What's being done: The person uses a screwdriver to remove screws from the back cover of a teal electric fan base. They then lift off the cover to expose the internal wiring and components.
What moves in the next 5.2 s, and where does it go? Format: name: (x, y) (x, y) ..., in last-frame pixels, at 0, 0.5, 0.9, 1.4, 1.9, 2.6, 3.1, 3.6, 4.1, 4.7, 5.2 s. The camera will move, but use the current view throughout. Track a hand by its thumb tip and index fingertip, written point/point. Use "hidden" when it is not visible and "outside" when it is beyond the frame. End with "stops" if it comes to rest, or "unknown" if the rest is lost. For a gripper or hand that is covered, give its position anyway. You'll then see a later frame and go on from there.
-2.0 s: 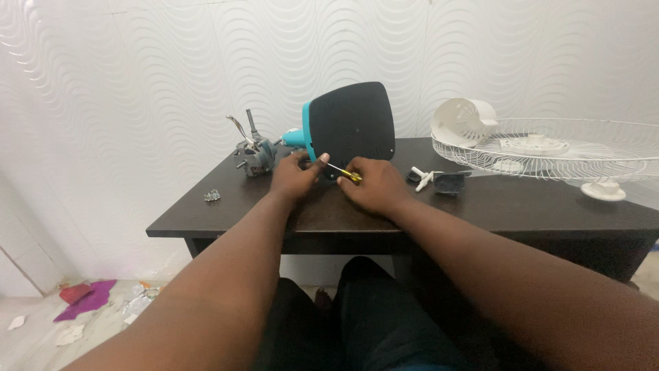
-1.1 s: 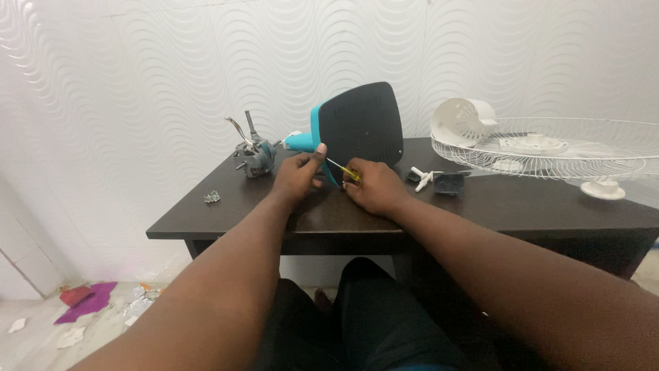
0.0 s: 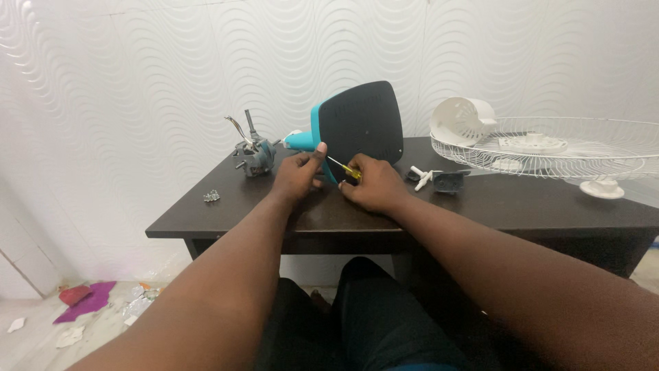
left hand: (323, 146)/(321, 164) (322, 145)/(321, 164) (322, 145)/(319, 162) (322, 144)/(321, 166) (323, 154)/(316, 167) (323, 180)/(319, 182) (226, 207)/(218, 210) (226, 205)/(184, 215) (217, 203)/(182, 217) (217, 202)/(182, 218) (236, 200)/(213, 209)
right hand: (344, 187)/(353, 173) (345, 185)/(350, 175) (344, 184)/(352, 174) (347, 182)/(354, 176) (344, 168)/(351, 170) (333, 180)/(340, 176) (336, 182)/(344, 182) (335, 182)/(344, 182) (335, 181)/(346, 183) (335, 181)/(346, 184) (343, 175)/(349, 169)

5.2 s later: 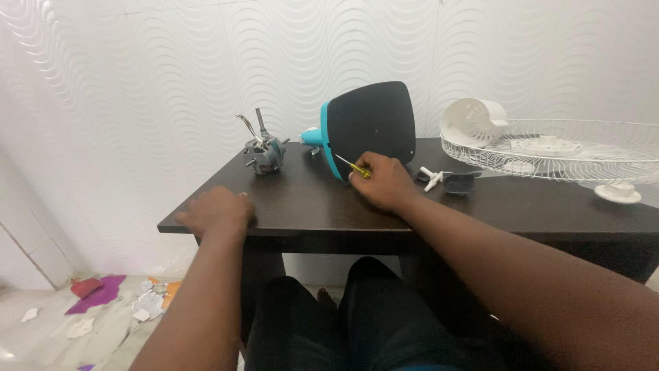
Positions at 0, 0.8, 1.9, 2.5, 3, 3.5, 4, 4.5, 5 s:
yellow-handled screwdriver: (356, 168) (367, 160) hidden hidden (380, 167) (380, 168) (383, 168) (383, 169) (382, 161)
black vented base cover: (371, 128) (361, 132) (331, 131) (330, 132) (325, 131) (326, 133) (325, 132) (327, 133) (336, 135)
small silver screw: (411, 153) (411, 153) (411, 153) (411, 153) (371, 164) (371, 165) (370, 164) (373, 168) hidden
left hand: (245, 198)/(222, 207) (334, 164)/(324, 168) (288, 148)/(278, 153) (282, 145)/(283, 150) (273, 139)/(280, 144) (271, 140)/(278, 145) (270, 139)/(278, 145) (271, 140)/(279, 145) (274, 139)/(287, 145)
right hand: (351, 175)/(358, 170) (367, 166)/(373, 159) (389, 162)/(392, 174) (386, 165)/(391, 167) (378, 167)/(388, 172) (380, 167)/(391, 167) (383, 171)/(388, 152) (383, 176)/(391, 155) (378, 174)/(386, 174)

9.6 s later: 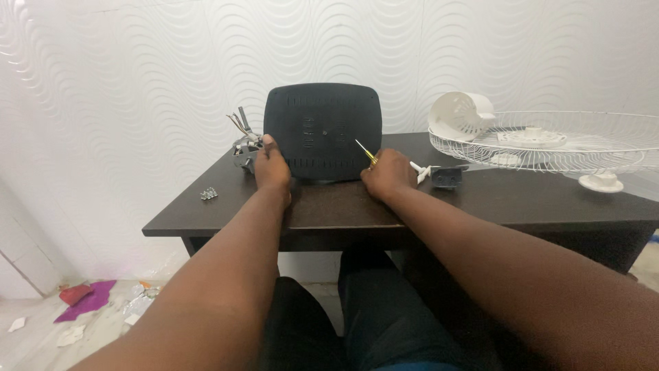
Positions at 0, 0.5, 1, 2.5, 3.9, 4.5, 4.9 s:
yellow-handled screwdriver: (370, 156) (369, 157) (370, 158) (362, 153) (356, 160) stops
left hand: (265, 136)/(277, 145) (270, 137)/(278, 148) (270, 137)/(276, 146) (343, 166)/(344, 165) (231, 194)/(223, 196) (242, 194)/(210, 206) (234, 197)/(196, 211)
right hand: (367, 173)/(375, 168) (369, 171)/(377, 166) (369, 171)/(372, 167) (349, 166)/(359, 159) (347, 173)/(356, 172) stops

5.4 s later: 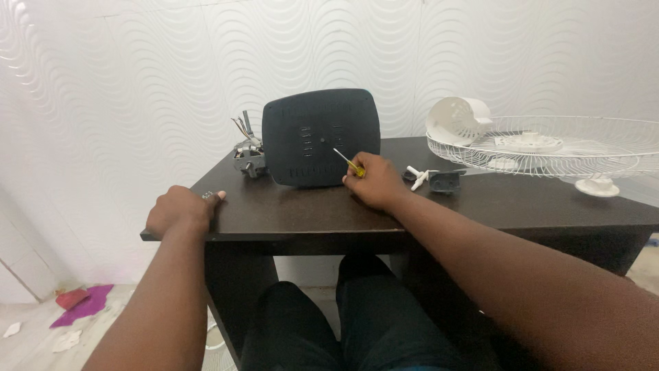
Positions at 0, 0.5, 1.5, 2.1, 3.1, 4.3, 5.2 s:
yellow-handled screwdriver: (352, 165) (353, 165) (370, 150) (369, 152) (367, 152) (374, 147) (390, 146)
left hand: (225, 198)/(193, 214) (227, 196)/(194, 212) (226, 200)/(202, 191) (227, 200)/(207, 194) (227, 201)/(213, 202) (227, 199)/(206, 193) (268, 158)/(265, 160)
right hand: (345, 178)/(354, 176) (346, 177)/(354, 176) (365, 159)/(370, 160) (363, 160)/(368, 163) (363, 163)/(367, 165) (368, 159)/(374, 159) (371, 159)/(384, 145)

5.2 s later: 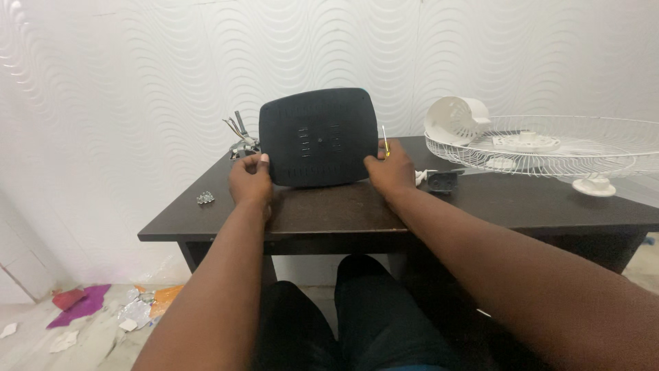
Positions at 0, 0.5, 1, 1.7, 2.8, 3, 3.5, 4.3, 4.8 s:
yellow-handled screwdriver: (387, 147) (388, 150) (387, 149) (393, 149) hidden hidden (438, 147) (464, 169) (471, 175)
black vented base cover: (319, 138) (323, 140) (325, 140) (324, 135) (345, 139) (349, 144) (373, 145) (454, 140) (498, 146)
left hand: (265, 159)/(262, 161) (269, 157)/(266, 162) (265, 158)/(266, 162) (267, 151)/(262, 156) (261, 139)/(277, 155) (271, 142)/(278, 162) (302, 150)/(302, 161) (389, 127)/(380, 136) (437, 135)/(433, 143)
right hand: (369, 160)/(382, 146) (368, 162)/(383, 147) (367, 161)/(386, 149) (375, 157)/(390, 140) (415, 125)/(404, 130) (429, 126)/(408, 133) (454, 118)/(431, 127) (495, 150)/(451, 145) (516, 149)/(451, 149)

